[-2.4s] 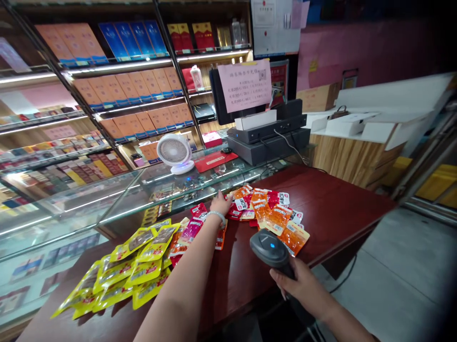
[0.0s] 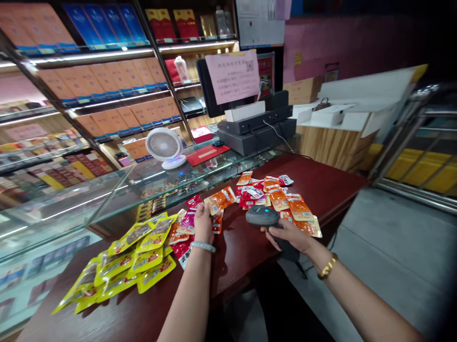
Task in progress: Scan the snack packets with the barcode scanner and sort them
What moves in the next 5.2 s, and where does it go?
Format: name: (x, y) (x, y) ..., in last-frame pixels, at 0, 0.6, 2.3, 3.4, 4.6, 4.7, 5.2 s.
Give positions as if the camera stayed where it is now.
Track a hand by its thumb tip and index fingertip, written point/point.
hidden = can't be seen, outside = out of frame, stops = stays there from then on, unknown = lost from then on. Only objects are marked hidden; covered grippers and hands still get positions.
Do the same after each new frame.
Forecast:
barcode scanner: (268, 222) (264, 227) hidden (295, 240) (295, 254) (297, 254) (291, 256)
orange snack packet: (220, 199) (234, 205) (203, 211) stops
orange snack packet: (308, 226) (308, 226) (304, 196) (260, 231) (256, 240) (259, 240) (254, 239)
left hand: (210, 203)/(210, 206) (222, 206)/(224, 207) (301, 202)/(307, 192) (259, 235)/(243, 231) (240, 230)/(231, 218) (249, 234)/(238, 222) (242, 238)/(232, 227)
right hand: (270, 230)/(264, 232) (262, 236)/(262, 238) unknown

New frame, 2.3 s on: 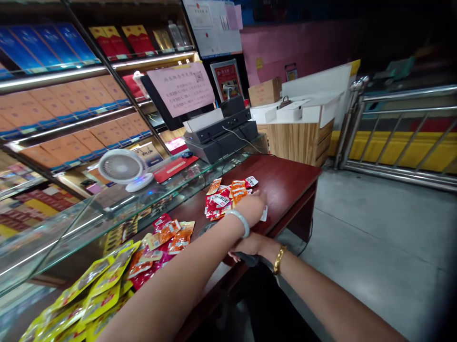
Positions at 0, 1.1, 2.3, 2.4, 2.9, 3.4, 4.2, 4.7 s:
barcode scanner: hidden (250, 246) (250, 261) (252, 261) (247, 264) (245, 255) (255, 239) (237, 237)
orange snack packet: (256, 199) (214, 246) (205, 258) (209, 256) (201, 258) (152, 239) (140, 255) (140, 255)
red snack packet: hidden hidden hidden hidden hidden (212, 216) (220, 205) (197, 243)
left hand: (258, 204)/(264, 193) (222, 247)/(207, 246) (204, 246)/(196, 235) (215, 247)/(204, 236) (208, 253)/(197, 244) (181, 235)/(165, 228) (225, 207)/(217, 196) (209, 245)/(196, 222)

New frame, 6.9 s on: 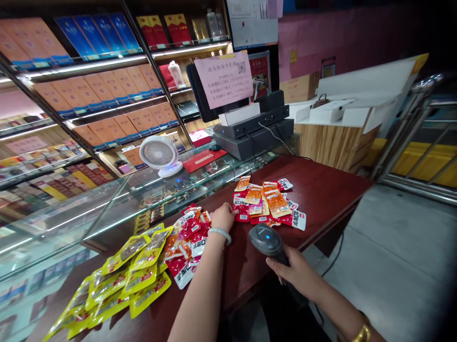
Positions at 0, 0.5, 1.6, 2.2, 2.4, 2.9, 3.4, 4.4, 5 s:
barcode scanner: (271, 246) (264, 239) (266, 201) (268, 211) (264, 222) (253, 238) (265, 237) (257, 229) (275, 240)
red snack packet: (241, 213) (233, 206) (214, 203) hidden hidden hidden hidden hidden hidden
orange snack packet: (242, 183) (242, 183) (243, 181) (238, 189) (237, 196) (228, 202) (200, 203) stops
red snack packet: hidden hidden hidden hidden hidden hidden (239, 201) (231, 213) (204, 244)
left hand: (236, 211)/(232, 212) (225, 208)/(223, 210) (246, 188)/(236, 185) (236, 195)/(233, 193) (232, 196)/(228, 198) (215, 208)/(214, 209) (240, 199)/(229, 201) (224, 218)/(220, 213) (255, 200)/(248, 207)
right hand: (265, 258)/(266, 257) (257, 250)/(262, 252) (260, 207)/(259, 206) (261, 218)/(265, 222) (258, 231)/(263, 234) (247, 251)/(252, 252) (258, 250)/(261, 249) (250, 239)/(256, 243) (270, 252)/(269, 247)

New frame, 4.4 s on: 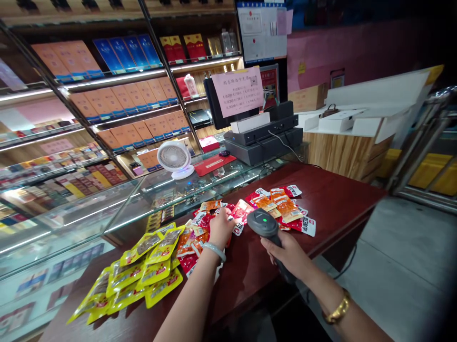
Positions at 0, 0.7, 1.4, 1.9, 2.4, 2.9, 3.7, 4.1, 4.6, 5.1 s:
barcode scanner: (267, 231) (285, 243) (276, 243) (277, 247) (279, 244) (272, 249) (295, 237) (290, 236) (295, 241) (292, 246)
red snack packet: (241, 215) (215, 244) (215, 244) (215, 244) (215, 244) (215, 244) (215, 244) (215, 244) (215, 244) hidden
orange snack packet: (265, 202) (264, 203) (242, 207) (212, 211) (212, 211) hidden hidden hidden hidden hidden
magenta snack packet: (261, 211) (261, 211) (261, 211) (259, 210) (252, 208) (216, 213) (208, 218) stops
orange snack packet: hidden hidden hidden (267, 215) (267, 215) (267, 215) (263, 214) (261, 212) (228, 209) (233, 217)
left hand: (233, 220)/(229, 215) (263, 205)/(257, 211) (235, 212)/(233, 215) (251, 209)/(243, 211) (246, 209)/(243, 210) (214, 212)/(209, 212) (259, 224)/(251, 213) (256, 221)/(247, 210) (247, 209)/(236, 201) (263, 225)/(253, 225)
right hand: (260, 239)/(266, 244) (280, 254)/(278, 250) (271, 254)/(274, 256) (273, 259)/(272, 256) (274, 257)/(274, 254) (268, 264)/(265, 253) (288, 248)/(291, 251) (284, 247)/(289, 250) (290, 252)/(292, 252) (286, 258)/(285, 249)

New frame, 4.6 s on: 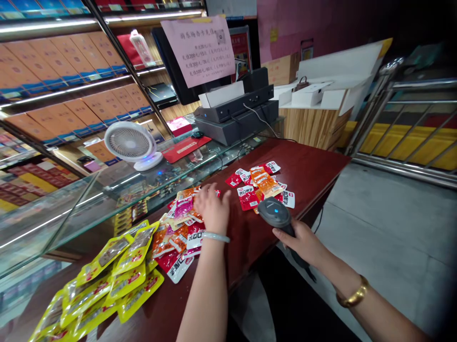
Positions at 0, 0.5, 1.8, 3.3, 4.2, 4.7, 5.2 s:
barcode scanner: (277, 218) (274, 223) (265, 237) (282, 223) (270, 225) (298, 222) (291, 224)
orange snack packet: (207, 197) (214, 203) stops
red snack packet: (247, 197) (244, 199) (241, 199) (208, 210) hidden hidden hidden
orange snack packet: hidden (258, 199) (258, 199) (256, 199) (224, 215) (214, 216) (214, 216)
orange snack packet: (268, 185) (268, 185) (268, 185) (268, 185) (268, 185) (266, 182) (253, 190)
left hand: (226, 193)/(214, 187) (245, 207)/(235, 208) (235, 197)/(232, 196) (255, 197)/(242, 199) (216, 210)/(211, 211) (273, 186)/(257, 193) (250, 191)/(248, 194)
right hand: (273, 229)/(275, 228) (269, 236)/(268, 227) (263, 253)/(261, 247) (280, 236)/(275, 229) (269, 240)/(264, 229) (293, 234)/(287, 225) (290, 238)/(284, 231)

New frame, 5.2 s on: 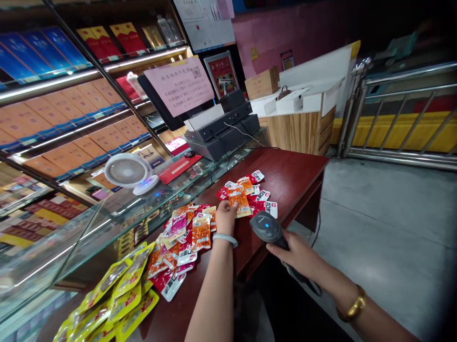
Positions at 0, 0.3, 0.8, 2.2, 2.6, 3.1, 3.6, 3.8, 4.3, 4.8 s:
barcode scanner: (269, 231) (263, 238) (279, 240) (250, 224) (264, 217) (252, 226) (249, 235) (247, 237) (255, 235) (256, 234)
orange snack packet: (239, 201) (214, 211) (191, 230) (191, 230) (191, 230) hidden hidden hidden hidden hidden
orange snack packet: (245, 184) (245, 184) (245, 184) (245, 184) (242, 190) (235, 202) (228, 206) (221, 212) (191, 232) (191, 232)
red snack packet: hidden hidden hidden hidden hidden hidden (240, 209) (240, 209) (241, 208) (225, 218)
left hand: (236, 203)/(235, 206) (210, 214)/(207, 216) (257, 209)/(252, 195) (232, 194)/(225, 198) (240, 193)/(234, 196) (226, 201)/(226, 205) (217, 206)/(220, 212) (208, 211)/(211, 217) (232, 201)/(227, 205) unknown
right hand: (267, 245)/(265, 239) (261, 254)/(259, 245) (275, 255)/(272, 246) (247, 237)/(248, 231) (260, 228)/(260, 221) (249, 238)/(250, 231) (246, 249)/(247, 245) (244, 253)/(244, 246) (253, 251)/(251, 240) (253, 248)/(252, 240)

